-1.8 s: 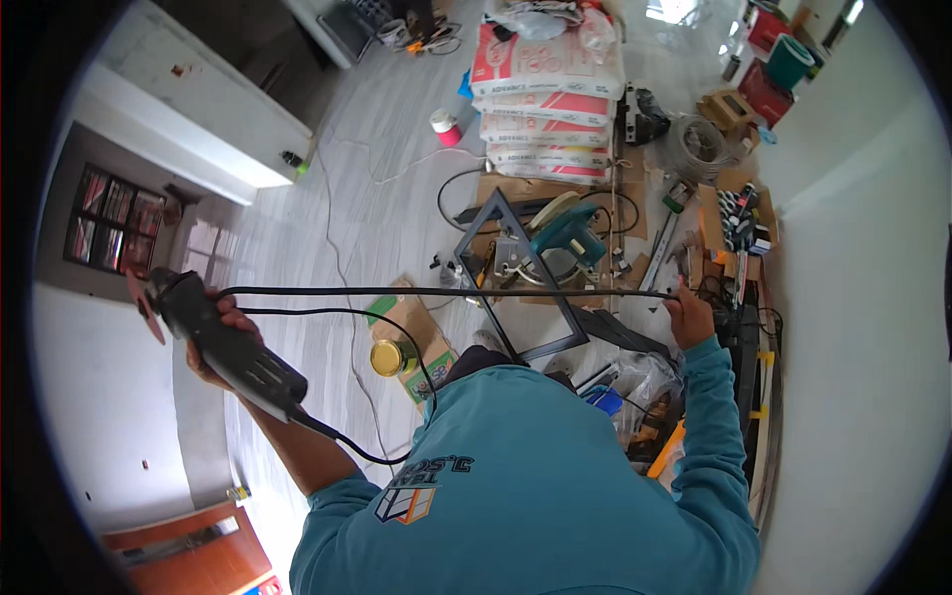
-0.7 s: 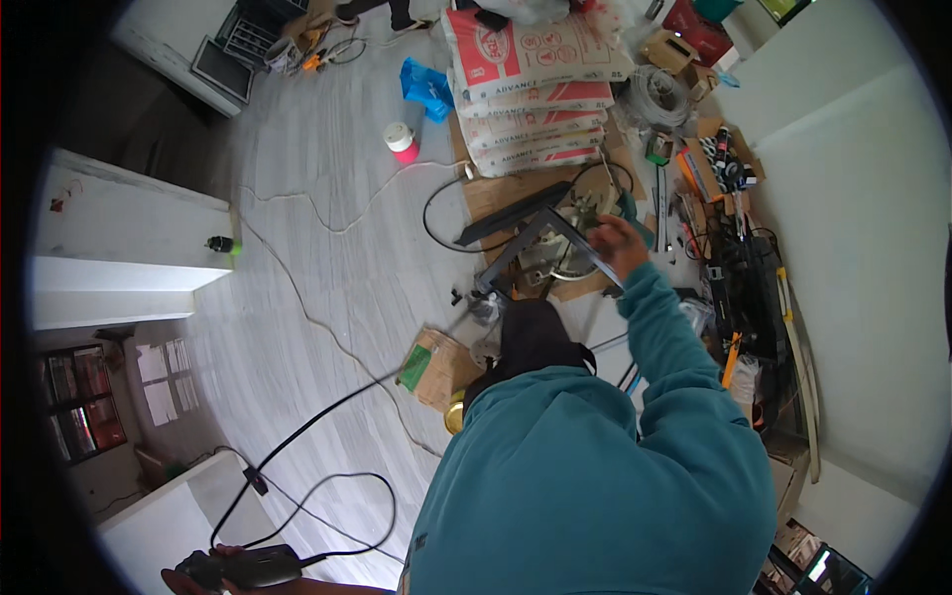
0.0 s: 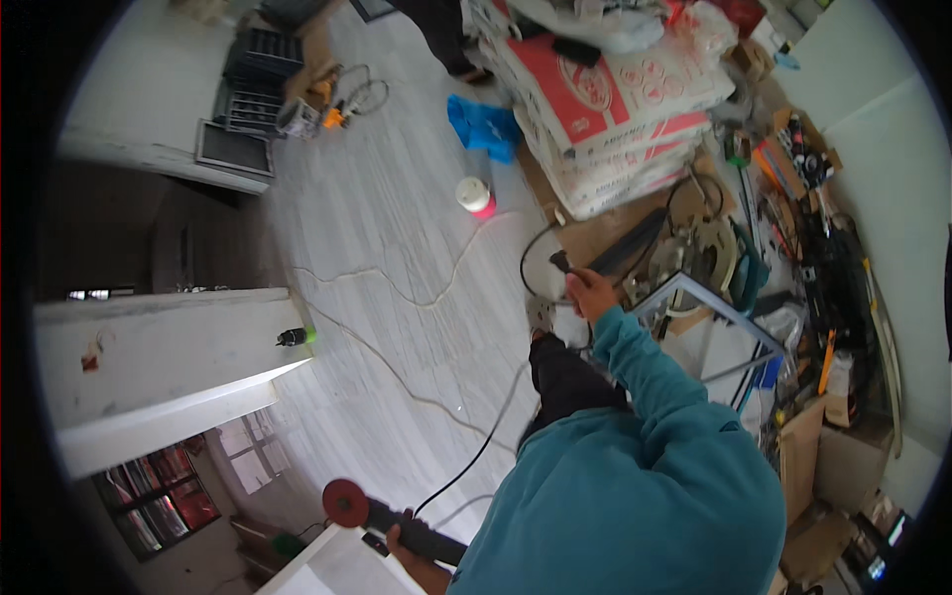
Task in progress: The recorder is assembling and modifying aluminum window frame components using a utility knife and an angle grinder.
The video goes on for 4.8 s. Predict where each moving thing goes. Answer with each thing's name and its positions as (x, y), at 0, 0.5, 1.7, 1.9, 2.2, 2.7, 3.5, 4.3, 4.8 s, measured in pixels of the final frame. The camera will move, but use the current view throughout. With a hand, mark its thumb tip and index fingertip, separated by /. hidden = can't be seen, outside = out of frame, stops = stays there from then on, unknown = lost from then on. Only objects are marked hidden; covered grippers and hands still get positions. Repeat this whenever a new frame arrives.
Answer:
angle grinder with red disc: (390, 524) (410, 320) (456, 282) (477, 283) (486, 281) (489, 280) (492, 289) (448, 338) (582, 421)
white extension cord socket: (561, 217) (561, 217) (508, 332) (535, 328) (538, 327) (537, 323) (541, 326) (566, 256) (566, 256)
left hand: (393, 530)/(396, 516) (417, 329)/(424, 323) (452, 286)/(472, 279) (475, 287)/(491, 282) (486, 287)/(499, 283) (490, 286)/(501, 283) (493, 296)/(501, 295) (438, 339)/(455, 349) (536, 457)/(536, 433)
right hand: (562, 283)/(564, 273) (565, 271)/(570, 278) (482, 285)/(485, 288) (510, 281)/(516, 282) (518, 290)/(520, 283) (515, 296)/(514, 286) (519, 305)/(514, 295) (449, 342)/(459, 333) (580, 420)/(580, 409)

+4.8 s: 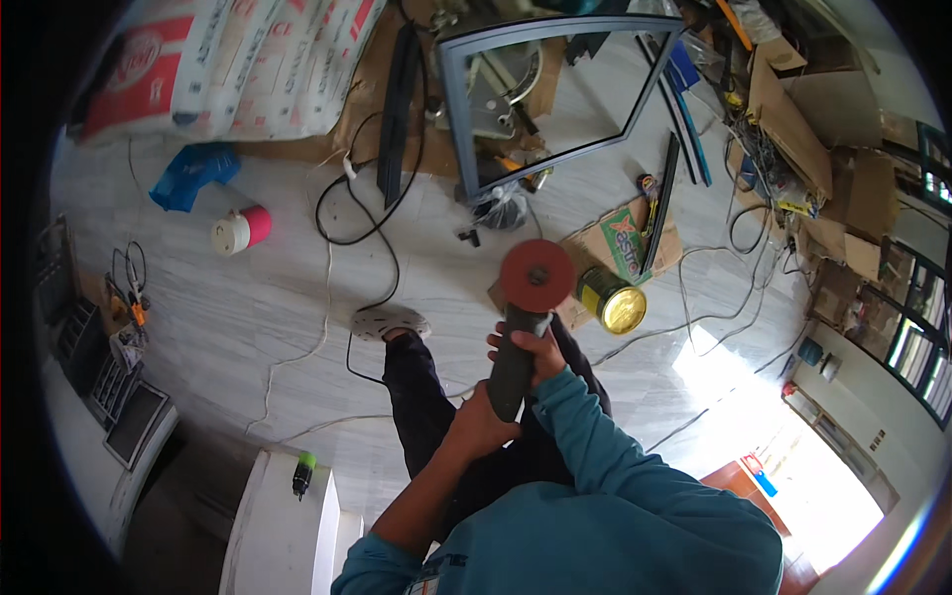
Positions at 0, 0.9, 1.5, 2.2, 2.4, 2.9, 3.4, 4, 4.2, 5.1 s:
angle grinder with red disc: (522, 327) (630, 320) (612, 327) (647, 339) (646, 350) (634, 411) (660, 438) (725, 448) (721, 447) (653, 408)
dark rectangular aluminum window frame: (550, 97) (550, 97) (550, 97) (548, 98) (559, 111) (625, 213) (633, 268) (604, 276) (598, 279) (611, 281)
left hand: (515, 426)/(490, 391) (599, 386)/(594, 339) (578, 395)/(572, 349) (459, 72)/(440, 29) (488, 95)/(468, 62) (558, 305)/(533, 287) (574, 366)/(564, 356) (560, 371)/(547, 365) (559, 373)/(546, 368) (552, 380)/(540, 371)
right hand: (516, 333)/(507, 312) (626, 308)/(621, 307) (613, 312)/(611, 313) (647, 337)/(643, 326) (646, 347)/(642, 334) (635, 409)/(632, 393) (657, 442)/(658, 419) (744, 444)/(737, 425) (744, 446)/(738, 426) (641, 418)/(662, 382)

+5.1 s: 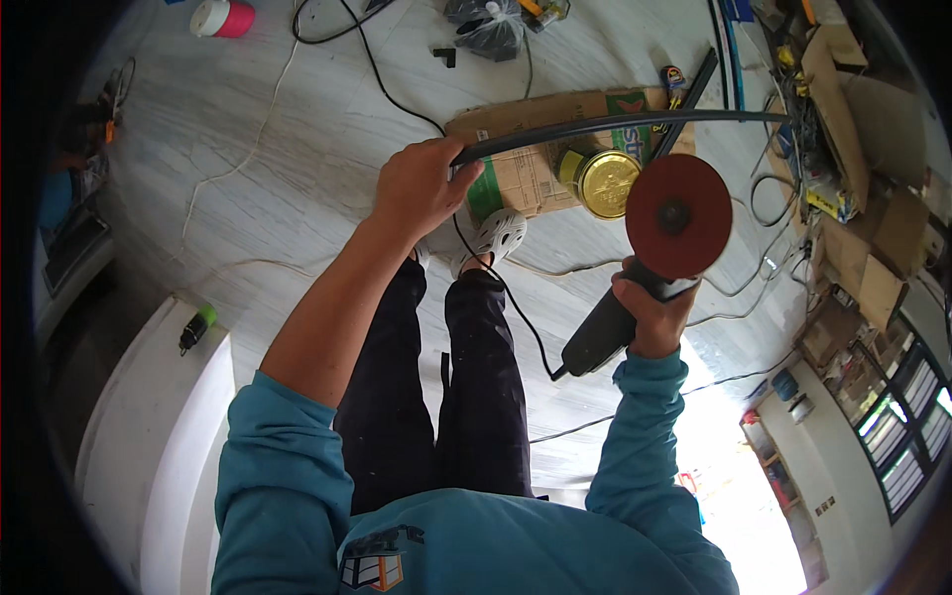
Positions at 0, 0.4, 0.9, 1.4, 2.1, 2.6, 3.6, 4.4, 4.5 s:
angle grinder with red disc: (643, 278) (602, 236) (578, 230) (599, 254) (618, 280) (599, 287) (560, 267) stops
dark rectangular aluminum window frame: (610, 125) (592, 129) (587, 136) (582, 100) (592, 126) (594, 152) (585, 152) stops
left hand: (478, 164)/(464, 151) (459, 168)/(450, 148) (460, 181)/(449, 164) (445, 125)/(435, 113) (446, 166)/(440, 152) (467, 217)/(463, 195) stops
right hand: (618, 286)/(666, 239) (570, 257)/(632, 187) (545, 252)/(605, 177) (572, 264)/(618, 216) (593, 294)/(635, 251) (568, 312)/(628, 249) (534, 294)/(586, 223) stops

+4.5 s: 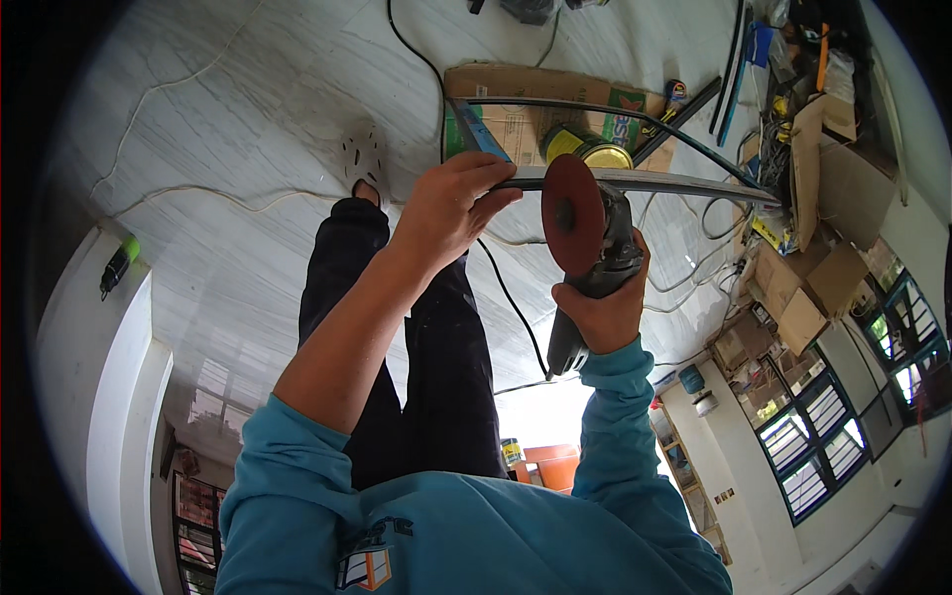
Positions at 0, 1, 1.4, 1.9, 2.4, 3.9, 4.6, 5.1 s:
angle grinder with red disc: (592, 262) (597, 249) (596, 248) (631, 265) (652, 256) (644, 243) (649, 256) (619, 246)
dark rectangular aluminum window frame: (607, 146) (609, 132) (608, 131) (618, 130) (634, 134) (628, 134) (630, 131) (627, 126)
left hand: (513, 194)/(511, 171) (518, 186)/(511, 163) (517, 185)/(512, 162) (515, 177)/(512, 155) (515, 169)/(511, 148) (512, 177)/(510, 156) (516, 171)/(511, 152) (513, 167)/(511, 147)
right hand: (565, 284)/(621, 227) (568, 270)/(625, 211) (568, 269)/(623, 211) (601, 284)/(661, 232) (626, 275)/(683, 226) (620, 259)/(670, 208) (623, 274)/(677, 221) (593, 271)/(649, 211)

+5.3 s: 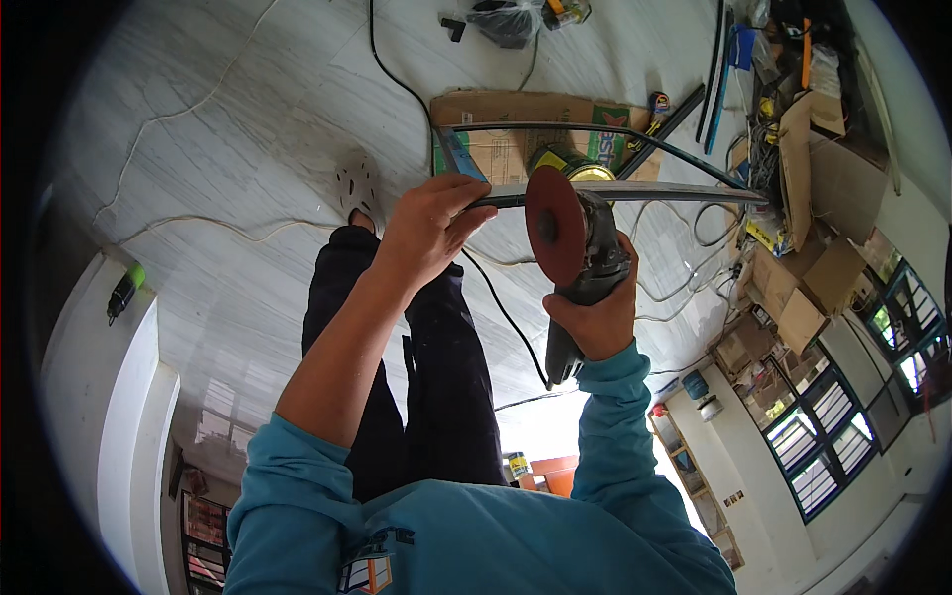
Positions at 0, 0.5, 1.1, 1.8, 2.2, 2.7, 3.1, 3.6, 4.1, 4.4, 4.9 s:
angle grinder with red disc: (579, 269) (572, 270) (568, 274) (589, 307) (552, 306) (629, 373) (721, 316) (736, 285) (739, 270) stops
dark rectangular aluminum window frame: (592, 158) (588, 158) (590, 159) (636, 164) (636, 156) (663, 179) (665, 175) (664, 192) (652, 194) stops
left hand: (488, 211)/(486, 189) (491, 214)/(487, 196) (489, 217)/(487, 198) (483, 189)/(479, 169) (466, 188)/(472, 157) (508, 197)/(519, 170) (650, 194)/(645, 173) (677, 210)/(669, 197) (676, 221)/(674, 207) stops
right hand: (555, 295)/(606, 232) (547, 295)/(598, 233) (545, 296)/(596, 235) (567, 320)/(606, 276) (543, 325)/(546, 279) (628, 378)/(632, 343) (710, 322)/(730, 300) (727, 294)/(748, 265) (730, 284)/(755, 249) stops

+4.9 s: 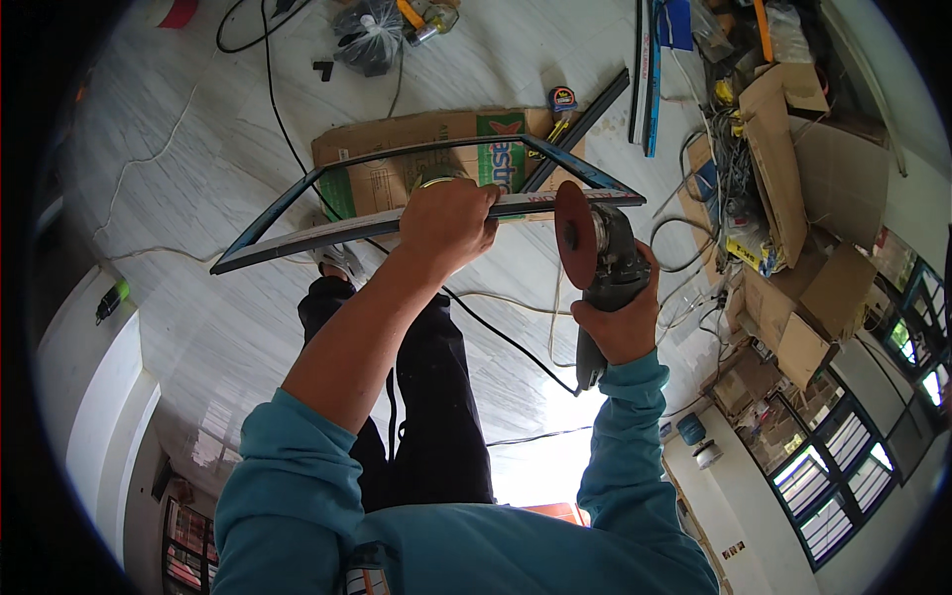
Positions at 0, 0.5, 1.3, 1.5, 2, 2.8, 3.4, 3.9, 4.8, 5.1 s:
angle grinder with red disc: (602, 278) (601, 283) (599, 277) (601, 273) (600, 273) (664, 288) (659, 293) (637, 335) (621, 340) (638, 327)
dark rectangular aluminum window frame: (428, 187) (428, 188) (428, 189) (428, 188) (426, 186) (452, 191) (451, 190) (481, 174) (563, 151) (521, 161)
right hand: (584, 301)/(633, 241) (582, 303)/(631, 244) (579, 298)/(628, 239) (581, 294)/(628, 237) (581, 296)/(629, 239) (643, 303)/(696, 258) (637, 309)/(683, 265) (629, 340)/(632, 315) (612, 347)/(618, 322) (626, 337)/(635, 308)

